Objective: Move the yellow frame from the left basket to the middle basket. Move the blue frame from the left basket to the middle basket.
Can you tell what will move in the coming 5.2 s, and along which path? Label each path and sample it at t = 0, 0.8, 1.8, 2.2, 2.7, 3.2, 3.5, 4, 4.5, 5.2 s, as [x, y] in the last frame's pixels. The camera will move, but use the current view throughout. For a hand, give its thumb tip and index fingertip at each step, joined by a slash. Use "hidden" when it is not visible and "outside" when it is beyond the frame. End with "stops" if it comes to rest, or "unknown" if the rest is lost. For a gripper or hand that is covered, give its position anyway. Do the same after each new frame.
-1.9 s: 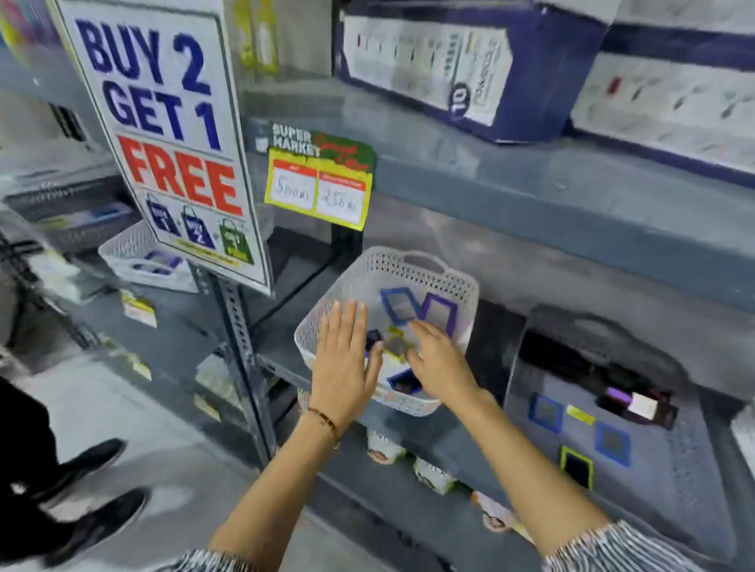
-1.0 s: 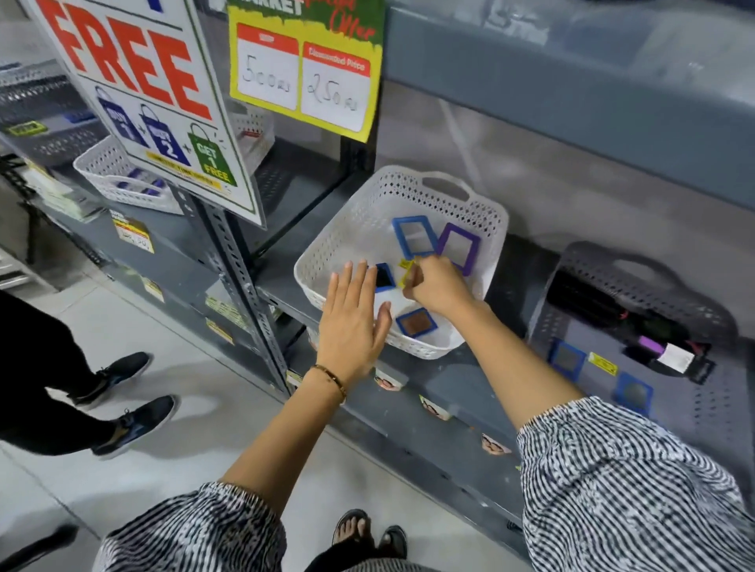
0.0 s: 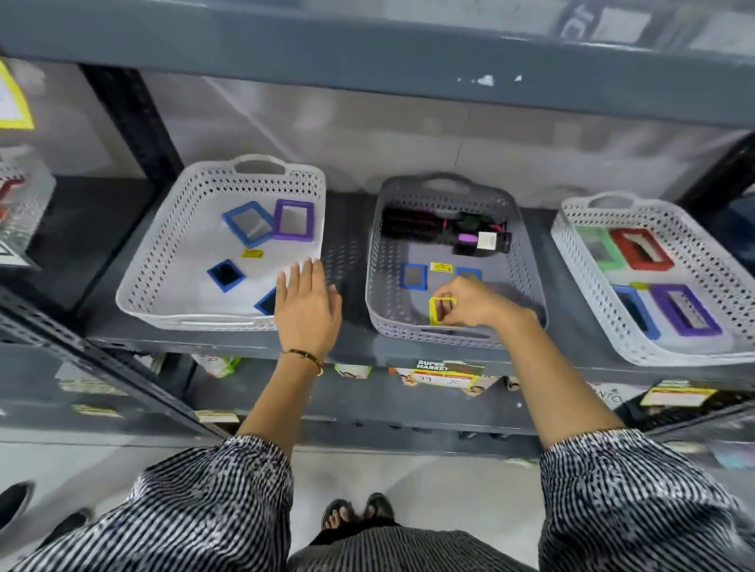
small blue frame: [268, 302] [268, 302] [269, 298] [286, 250] [412, 265] [414, 272] stops
small blue frame: [225, 275] [225, 275] [225, 275] [225, 275] [225, 275] [225, 275] [225, 275] [225, 275] [222, 275] [245, 252]
left hand: [327, 293]/[312, 267] [321, 274]/[297, 251] [236, 300]/[220, 283] [251, 283]/[232, 265] [332, 274]/[317, 254] [334, 278]/[317, 258] [335, 278]/[317, 257] [284, 263]/[263, 248] [207, 292]/[171, 274] [222, 285]/[182, 267]
right hand: [451, 320]/[446, 319] [414, 292]/[424, 266] [278, 295]/[279, 289] [298, 270]/[285, 243] [419, 282]/[414, 278] [418, 285]/[417, 279] [420, 291]/[415, 283] [352, 236]/[346, 198] [230, 287]/[205, 250] [253, 265]/[250, 254]

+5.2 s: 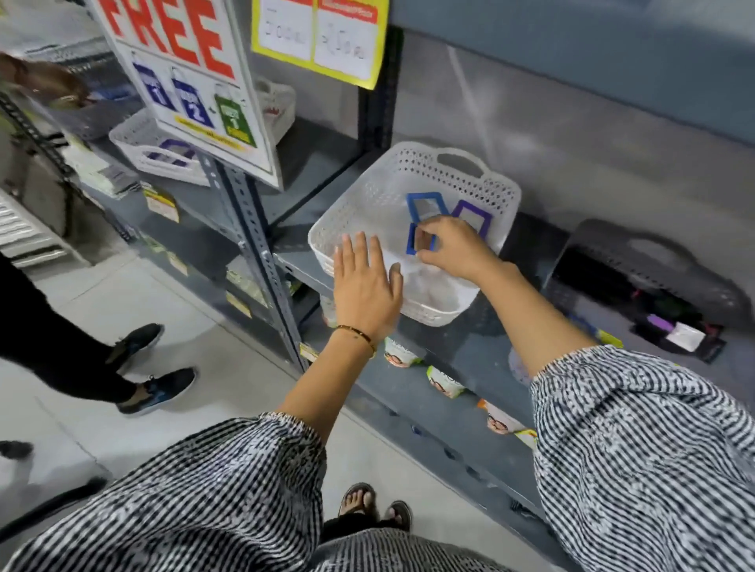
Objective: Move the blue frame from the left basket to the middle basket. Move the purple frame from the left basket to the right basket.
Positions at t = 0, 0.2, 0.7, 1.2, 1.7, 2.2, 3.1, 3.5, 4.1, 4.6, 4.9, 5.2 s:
small blue frame: [420, 238] [491, 238] [646, 362] [646, 369] [647, 368] hidden hidden hidden hidden [650, 371] stops
large purple frame: [471, 219] [471, 219] [471, 219] [471, 219] [471, 219] [471, 219] [461, 223] [452, 239] [473, 217] outside outside outside
left hand: [394, 261]/[368, 231] [456, 276]/[434, 242] [499, 307]/[488, 275] [493, 309]/[487, 280] [494, 308]/[487, 279] [476, 273]/[458, 241] [450, 277]/[427, 250] [453, 277]/[431, 247] [466, 282]/[438, 237] [704, 408]/[675, 339] outside outside
right hand: [421, 253]/[422, 242] [487, 256]/[490, 245] [642, 377]/[653, 378] [636, 385]/[639, 379] [637, 390]/[642, 385] [563, 272]/[570, 248] [443, 259]/[457, 229] [445, 274]/[458, 232] [461, 261]/[483, 203] [714, 396]/outside outside outside

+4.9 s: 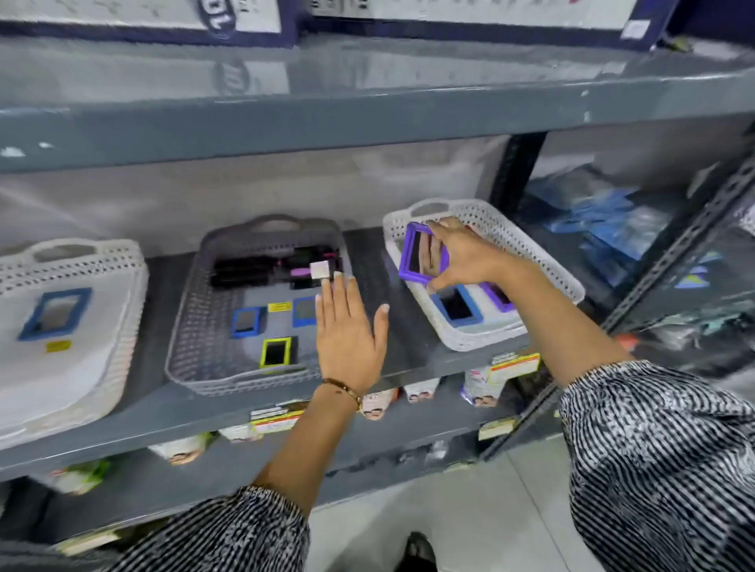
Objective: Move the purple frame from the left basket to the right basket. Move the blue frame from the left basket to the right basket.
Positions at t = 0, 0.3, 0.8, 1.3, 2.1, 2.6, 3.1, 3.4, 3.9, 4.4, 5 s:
large purple frame: [423, 254] [480, 276] [501, 286] stops
large blue frame: [55, 314] [55, 314] [55, 314] [55, 314] [55, 314] [55, 314] [50, 309] [55, 307] [49, 312] [39, 315] [194, 232]
left hand: [380, 305]/[346, 280] [391, 314]/[355, 295] [387, 315]/[355, 301] [386, 317]/[355, 304] [361, 305]/[326, 290] [66, 363]/[6, 358] [1, 380]/outside [1, 379]/outside [5, 377]/outside [9, 376]/outside [203, 315]/[169, 296]
right hand: [425, 295]/[426, 232] [492, 308]/[482, 255] [525, 311]/[492, 257] [478, 295]/[502, 281] [415, 260]/[419, 226] [119, 332]/[108, 291] [4, 333]/[74, 294] [10, 335]/[79, 286] [50, 331]/[79, 293] [42, 338]/[73, 303] [197, 266]/[217, 249]

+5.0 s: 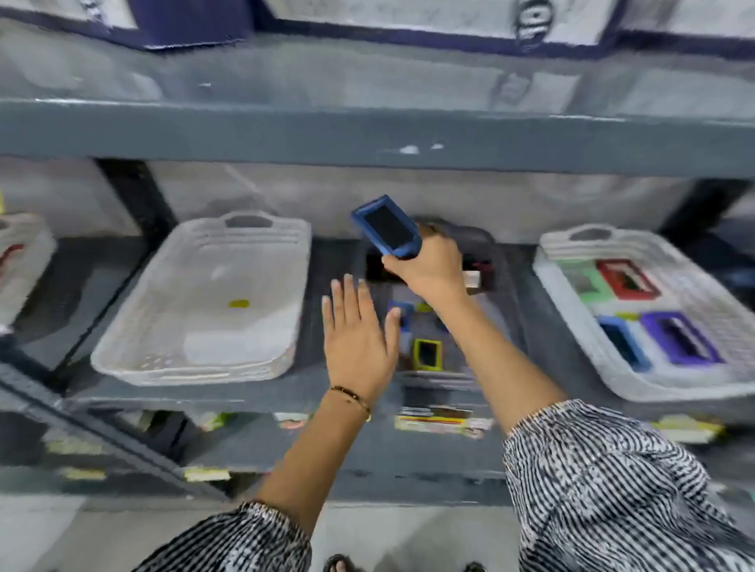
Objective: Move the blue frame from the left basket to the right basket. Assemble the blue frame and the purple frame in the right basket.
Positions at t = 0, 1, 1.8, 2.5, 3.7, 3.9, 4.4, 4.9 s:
large blue frame: [387, 226] [616, 332] [629, 339] [626, 339] [621, 334] stops
left hand: [393, 307]/[358, 282] [564, 339]/[524, 313] [624, 352]/[627, 326] [610, 352]/[610, 336] [664, 355]/[656, 340] [678, 357]/[673, 347] [681, 349]/[677, 348] [681, 345]/[679, 350]
right hand: [384, 258]/[400, 245] [609, 349]/[639, 345] [655, 344]/[652, 346] [655, 354]/[646, 350] [714, 326]/[696, 321] [720, 338]/[713, 335] [731, 348]/[714, 344] [729, 343]/[710, 342]

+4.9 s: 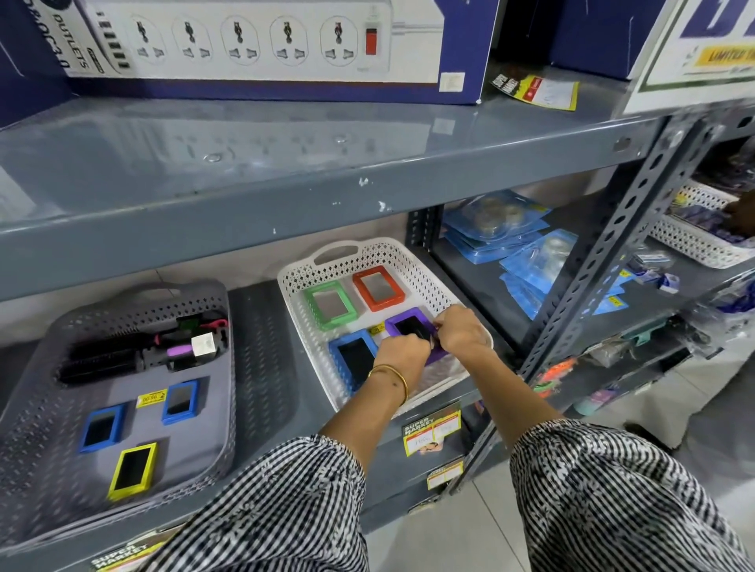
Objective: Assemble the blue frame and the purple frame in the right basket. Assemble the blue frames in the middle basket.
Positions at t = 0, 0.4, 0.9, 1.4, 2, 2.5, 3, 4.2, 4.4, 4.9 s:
left hand: [407, 351]/[412, 353] [409, 354]/[411, 348] [171, 389]/[129, 353] [63, 456]/[33, 421] [55, 461]/[34, 426] [55, 462]/[36, 430] [56, 461]/[33, 429] [59, 463]/[42, 439] [64, 465]/[49, 444] [65, 451]/[50, 424]
right hand: [447, 333]/[437, 336] [445, 316]/[437, 321] [210, 350]/[208, 330] [184, 429]/[180, 390] [182, 420]/[168, 382] [114, 465]/[117, 401] [133, 487]/[107, 451] [100, 440]/[126, 438] [127, 452]/[158, 459] [178, 437]/[194, 410]

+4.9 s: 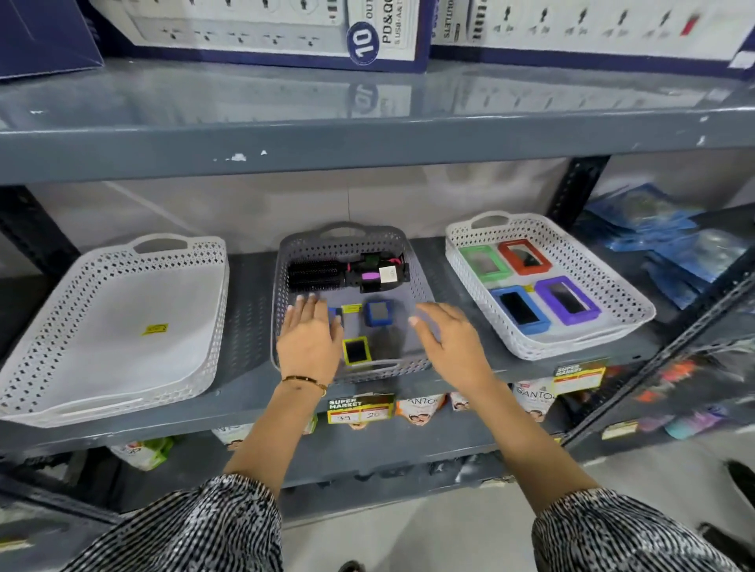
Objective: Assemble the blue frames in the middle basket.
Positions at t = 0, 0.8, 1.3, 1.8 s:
left hand: [333, 315]/[318, 297] [476, 360]/[446, 319] stops
right hand: [415, 319]/[418, 307] [567, 358]/[535, 335] [557, 356]/[526, 332] [555, 357]/[526, 334]

